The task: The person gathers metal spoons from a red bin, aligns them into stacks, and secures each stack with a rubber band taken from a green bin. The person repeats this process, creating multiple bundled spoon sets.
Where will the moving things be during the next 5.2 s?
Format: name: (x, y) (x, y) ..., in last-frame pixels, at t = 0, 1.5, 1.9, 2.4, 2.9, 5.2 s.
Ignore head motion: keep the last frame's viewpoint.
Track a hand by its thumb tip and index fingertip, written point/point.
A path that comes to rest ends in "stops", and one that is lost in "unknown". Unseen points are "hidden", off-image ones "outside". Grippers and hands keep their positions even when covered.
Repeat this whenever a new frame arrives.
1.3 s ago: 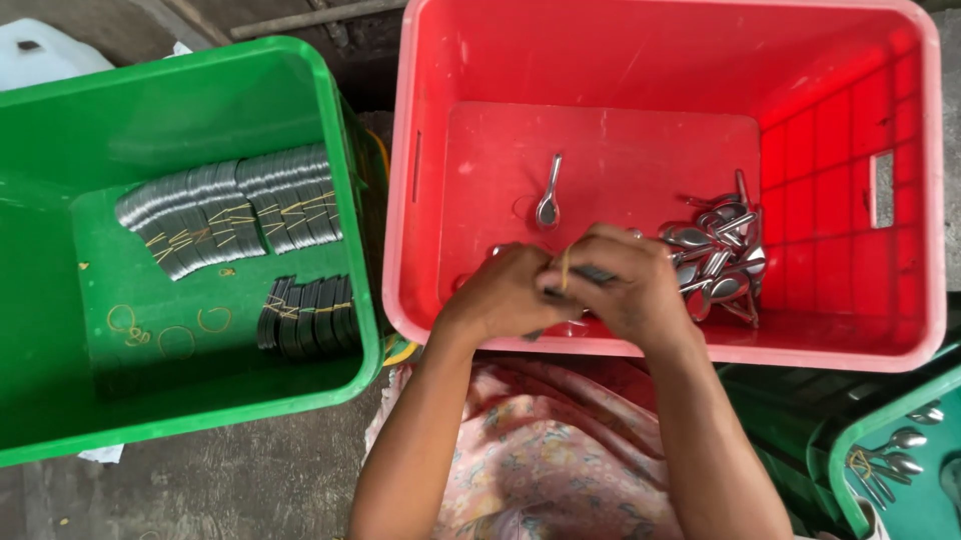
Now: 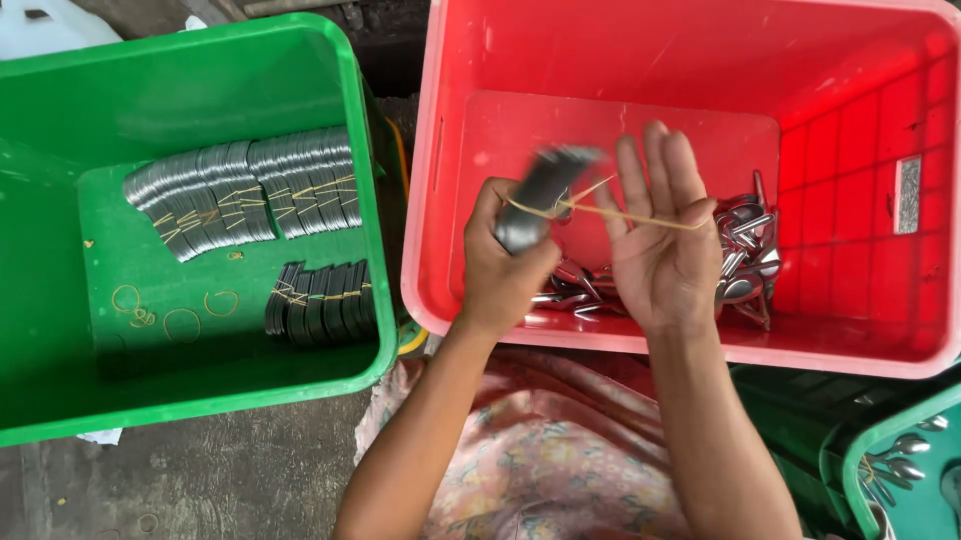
banded stack of metal spoons: (538, 198) (579, 263) (540, 216) (196, 240) (256, 313) (249, 271)
yellow rubber band: (601, 212) (579, 257) (525, 221) (190, 250) (265, 316) (248, 268)
left hand: (550, 240)/(536, 207) (562, 288)/(557, 246) (529, 258)/(524, 214) (247, 257)/(249, 243) (252, 330)/(235, 310) (780, 507)/(791, 508)
right hand: (708, 203)/(676, 134) (609, 227)/(598, 209) (602, 251)/(586, 225) (607, 245)/(589, 224) (622, 258)/(608, 241) (622, 263)/(660, 250)

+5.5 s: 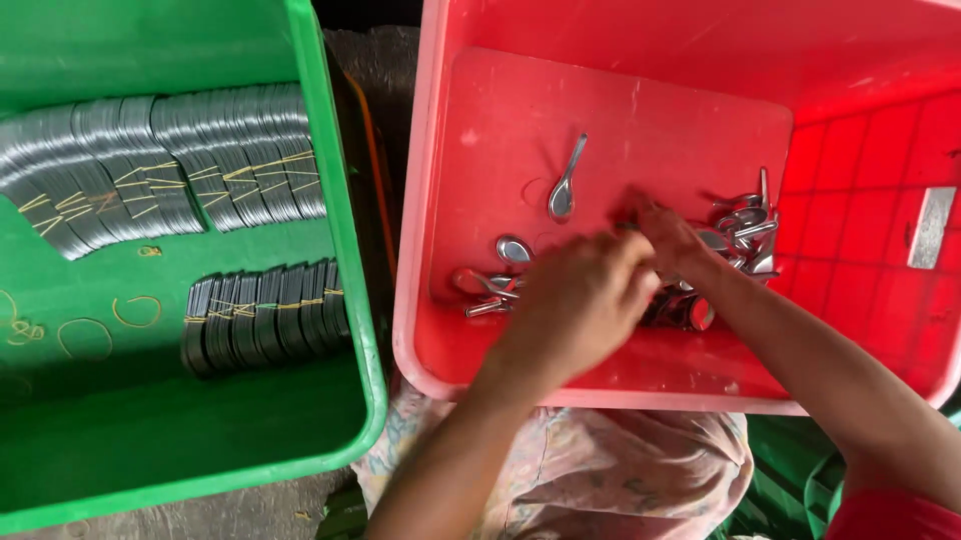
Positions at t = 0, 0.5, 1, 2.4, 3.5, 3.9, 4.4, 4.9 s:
unbanded stack of metal spoons: hidden hidden hidden hidden hidden hidden (631, 180) (756, 260)
left hand: (647, 274)/(644, 258) (535, 177)/(550, 161) (529, 179)/(545, 168) (534, 172)/(537, 155) (544, 178)/(544, 159) (548, 178)/(550, 159) (582, 192)/(531, 149) (598, 237)/(565, 252)
right hand: (607, 233)/(620, 218) (624, 279)/(608, 247) (597, 216)/(592, 200) (558, 243)/(558, 240) (561, 265)/(559, 259) (547, 253)/(548, 253) (625, 158)/(625, 151) (744, 212)/(771, 187)

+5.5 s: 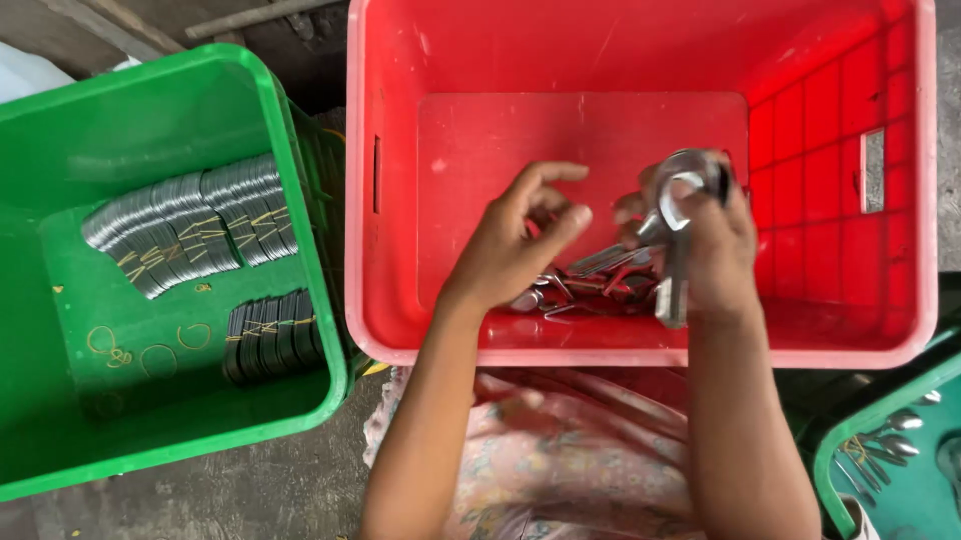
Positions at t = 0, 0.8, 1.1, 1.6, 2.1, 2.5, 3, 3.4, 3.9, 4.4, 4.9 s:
unbanded stack of metal spoons: (676, 218) (703, 205) (714, 205) (644, 215) (716, 180) (641, 198) (598, 197) (624, 197) (624, 196) (635, 204) (643, 195)
metal spoon: hidden hidden (503, 263) (603, 258) (574, 231) (530, 164) (567, 243) (615, 206) hidden hidden hidden
metal spoon: hidden hidden (528, 229) (580, 205) (540, 179) (560, 210) (557, 164) (557, 155) (607, 189) hidden hidden
left hand: (582, 219)/(580, 173) (514, 307)/(500, 297) (503, 262)/(484, 267) (593, 257)/(584, 275) (564, 230)/(565, 244) (574, 218)/(558, 228) (565, 215)/(569, 232) (552, 214)/(548, 238) (592, 247)/(583, 258) (621, 258)/(586, 240) (605, 229)/(591, 227)
right hand: (682, 184)/(689, 176) (710, 152)/(730, 140) (713, 147)/(737, 134) (611, 178)/(636, 158) (763, 115)/(775, 101) (630, 171)/(650, 128) (574, 176)/(579, 154) (623, 161)/(624, 143) (619, 167)/(631, 136) (660, 137)/(662, 123) (718, 137)/(675, 108)

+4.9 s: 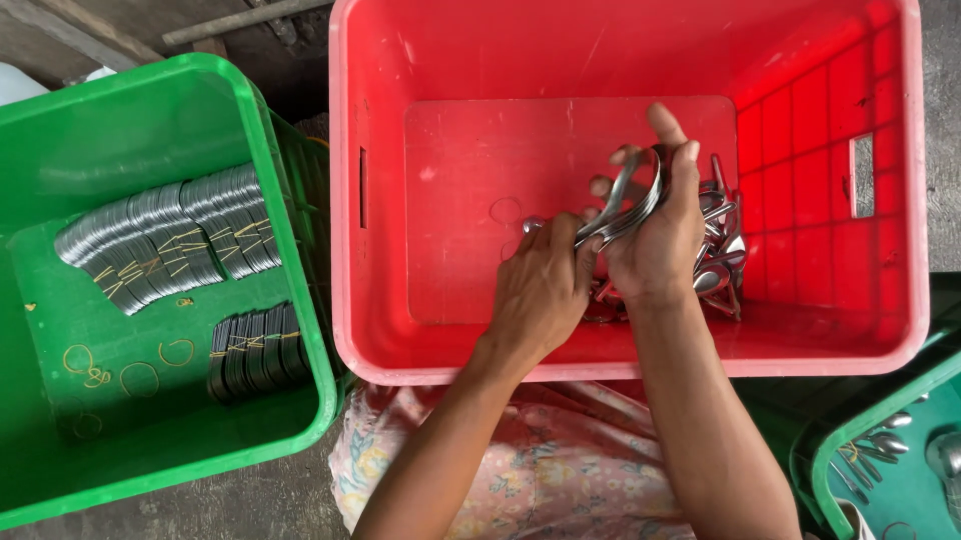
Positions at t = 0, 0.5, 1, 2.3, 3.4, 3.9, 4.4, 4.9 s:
unbanded stack of metal spoons: (631, 207) (680, 190) (798, 179) (765, 177) (803, 172) (682, 203) (712, 199) (799, 178)
metal spoon: hidden hidden (562, 215) (542, 239) (616, 223) (639, 188) hidden hidden
left hand: (593, 241)/(579, 239) (597, 190)/(606, 224) (567, 191)/(565, 206) (532, 211)/(529, 198) (614, 220)/(609, 217) (653, 199)/(637, 205) (693, 218)/(687, 140) (583, 176)/(577, 180)
right hand: (704, 148)/(661, 118) (708, 131)/(714, 108) (816, 124)/(829, 112) (755, 125)/(779, 104) (787, 111)/(817, 97) (669, 164)/(685, 147) (701, 154)/(729, 126) (819, 112)/(840, 115)

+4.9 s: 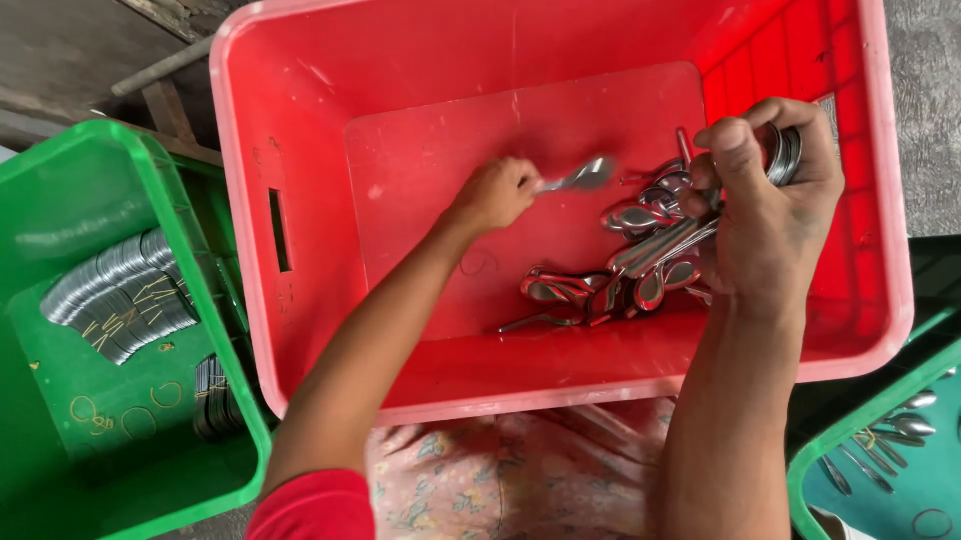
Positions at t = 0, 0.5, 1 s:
unbanded stack of metal spoons: (718, 198) (772, 192) (719, 199)
metal spoon: hidden (573, 288) (660, 154)
left hand: (535, 187)/(530, 191) (567, 255)/(549, 235) (576, 196)/(572, 231)
right hand: (726, 126)/(756, 124) (809, 141)/(857, 106) (672, 152)/(744, 127)

